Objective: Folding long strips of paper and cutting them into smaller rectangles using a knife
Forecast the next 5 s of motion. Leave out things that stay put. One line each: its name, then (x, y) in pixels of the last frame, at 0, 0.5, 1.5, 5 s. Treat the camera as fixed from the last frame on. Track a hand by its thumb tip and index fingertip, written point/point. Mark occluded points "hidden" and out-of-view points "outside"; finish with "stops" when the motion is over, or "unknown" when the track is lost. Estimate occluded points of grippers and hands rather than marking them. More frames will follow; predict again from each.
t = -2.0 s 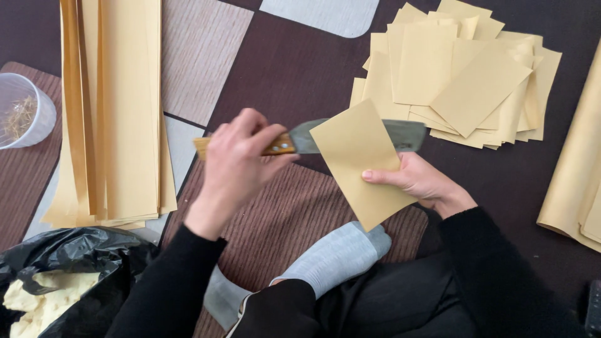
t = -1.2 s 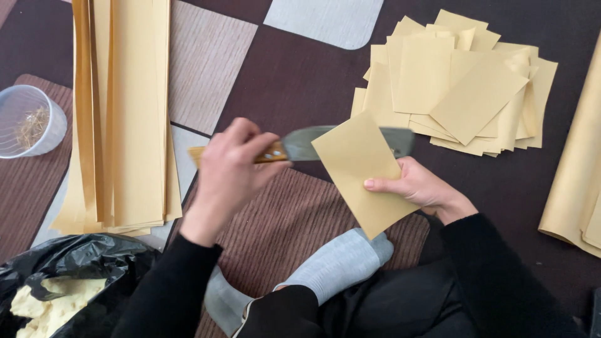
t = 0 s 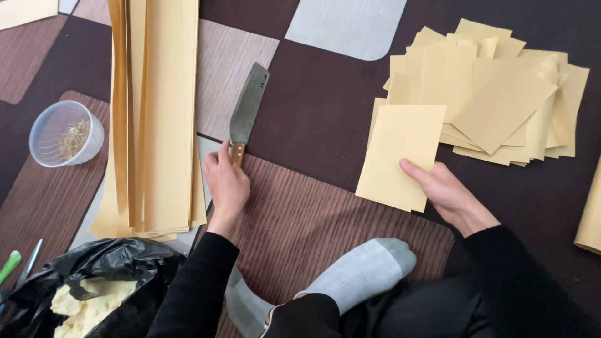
knife with wooden handle: (240, 130) (250, 138) stops
small yellow paper rectangle: (401, 157) (381, 156) (511, 115) (525, 110)
left hand: (237, 169)/(228, 142) (359, 180)/(359, 189) (311, 184)/(311, 183) (354, 170)/(354, 171)
right hand: (403, 161)/(402, 167) (389, 164)/(380, 165) (470, 136)/(505, 136) unknown

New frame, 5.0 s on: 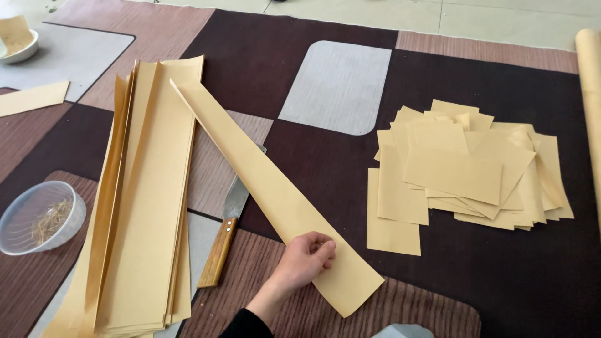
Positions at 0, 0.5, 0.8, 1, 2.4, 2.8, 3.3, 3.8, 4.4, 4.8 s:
long yellow paper strip: (266, 188) (252, 174) (254, 172) (265, 175) (373, 223) (388, 240) (311, 248) (287, 246) (327, 252) (327, 252)
left hand: (331, 246)/(333, 247) (321, 240)/(321, 238) (314, 261)/(313, 225) (325, 280)/(319, 233) (308, 217)/(314, 220) (235, 204)/(242, 198) (141, 217)/(153, 222) (268, 213)/(267, 179) (383, 297)/(380, 254) (391, 304)/(381, 253)

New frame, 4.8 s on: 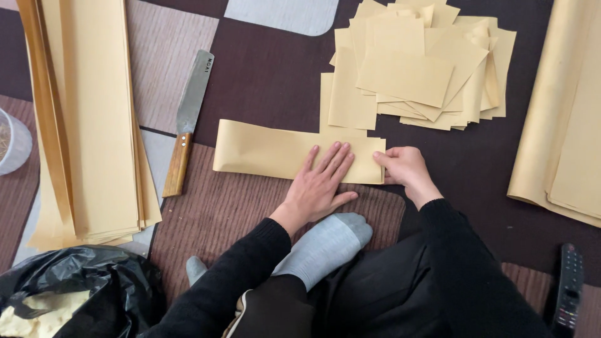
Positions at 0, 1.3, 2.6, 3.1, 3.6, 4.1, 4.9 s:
long yellow paper strip: (299, 155) (300, 155) (303, 155) (305, 155) (310, 159) (318, 158) (340, 157)
left hand: (358, 197)/(352, 153) (354, 191)/(358, 158) (356, 192)/(361, 159) (357, 194)/(361, 158) (281, 165)/(276, 135) (266, 165)/(255, 133) (280, 172)/(270, 141)
right hand: (378, 154)/(381, 159) (381, 158)/(381, 163) (386, 157)/(385, 162) (388, 159)/(388, 162) (392, 161)/(393, 163) (400, 159)/(400, 161) (427, 156)/(426, 157)

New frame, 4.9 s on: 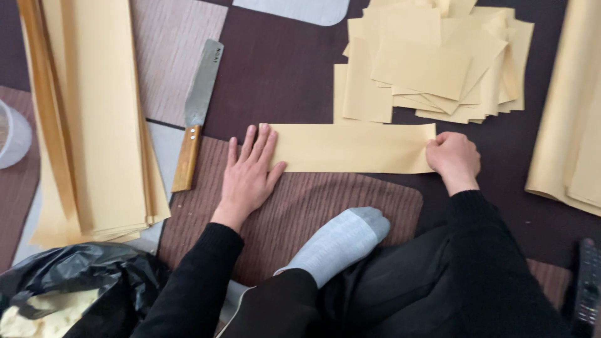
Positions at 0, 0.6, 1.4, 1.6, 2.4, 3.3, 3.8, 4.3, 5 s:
long yellow paper strip: (345, 148) (353, 149) (348, 147) (348, 147) (352, 145) (349, 141) (356, 139) (352, 143) (332, 183)
left hand: (284, 165)/(273, 132) (285, 166)/(273, 134) (281, 194)/(276, 163) (286, 204)/(281, 172) (286, 201)/(279, 169) (268, 173)/(261, 167) (269, 166)/(275, 155) (269, 197)/(265, 189) (257, 185)/(239, 147)
right hand: (433, 147)/(431, 148) (321, 145)/(317, 132) (285, 156)/(283, 138) (285, 159)/(282, 141) (281, 155)/(271, 138) (281, 141)/(273, 128) (281, 140)/(273, 126) (290, 142)/(286, 112) (302, 171)/(301, 153)

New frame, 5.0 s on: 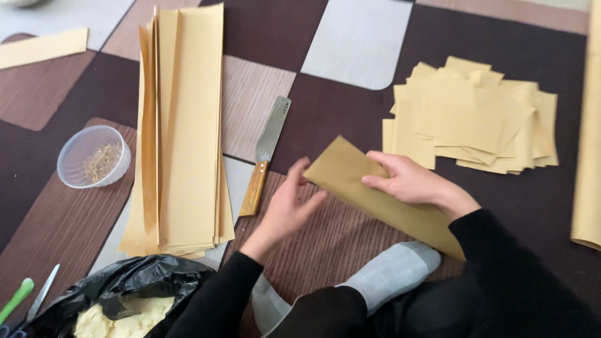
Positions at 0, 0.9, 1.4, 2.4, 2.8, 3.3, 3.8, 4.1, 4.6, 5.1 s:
knife with wooden handle: (265, 154) (265, 154) (265, 154) (265, 154) (265, 154) (265, 154) (278, 133) (283, 110) (321, 116) (320, 113)
long yellow paper strip: (390, 197) (450, 113) (452, 170) (392, 192) (398, 193) (405, 189) (437, 164) (456, 157) (474, 158) (473, 150)
left hand: (322, 196)/(308, 164) (448, 140)/(451, 67) (391, 110)/(384, 63) (326, 138)/(326, 133) (331, 137)/(332, 135) (317, 131)/(312, 125) (278, 148)/(262, 124) (282, 129)/(261, 110) (309, 139)/(294, 123) (307, 136)/(292, 120)
right hand: (365, 184)/(361, 172) (476, 123)/(465, 123) (474, 145)/(458, 144) (373, 174)/(379, 176) (377, 176)/(387, 180) (381, 171)/(390, 171) (432, 135)/(430, 136) (460, 125)/(454, 132) (480, 116)/(469, 125) (482, 113)/(469, 121)

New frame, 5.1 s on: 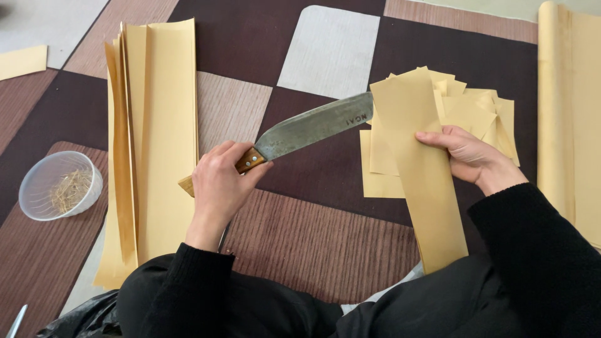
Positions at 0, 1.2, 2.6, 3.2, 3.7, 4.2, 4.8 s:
knife with wooden handle: (276, 143) (304, 150) (304, 152) (273, 147) (306, 153) (291, 148) (279, 144)
long yellow paper strip: (422, 171) (383, 192) (393, 189) (402, 186) (383, 196) (392, 189) (401, 187)
left hand: (267, 165)/(252, 151) (289, 172)/(277, 153) (288, 175)/(279, 155) (261, 171)/(252, 150) (291, 175)/(282, 154) (276, 171)/(268, 150) (267, 168)/(257, 147)
right hand: (423, 138)/(415, 145) (373, 169)/(375, 168) (382, 165)/(384, 163) (390, 161)/(391, 157) (371, 177)/(373, 173) (380, 166)/(383, 164) (388, 165)/(390, 163)

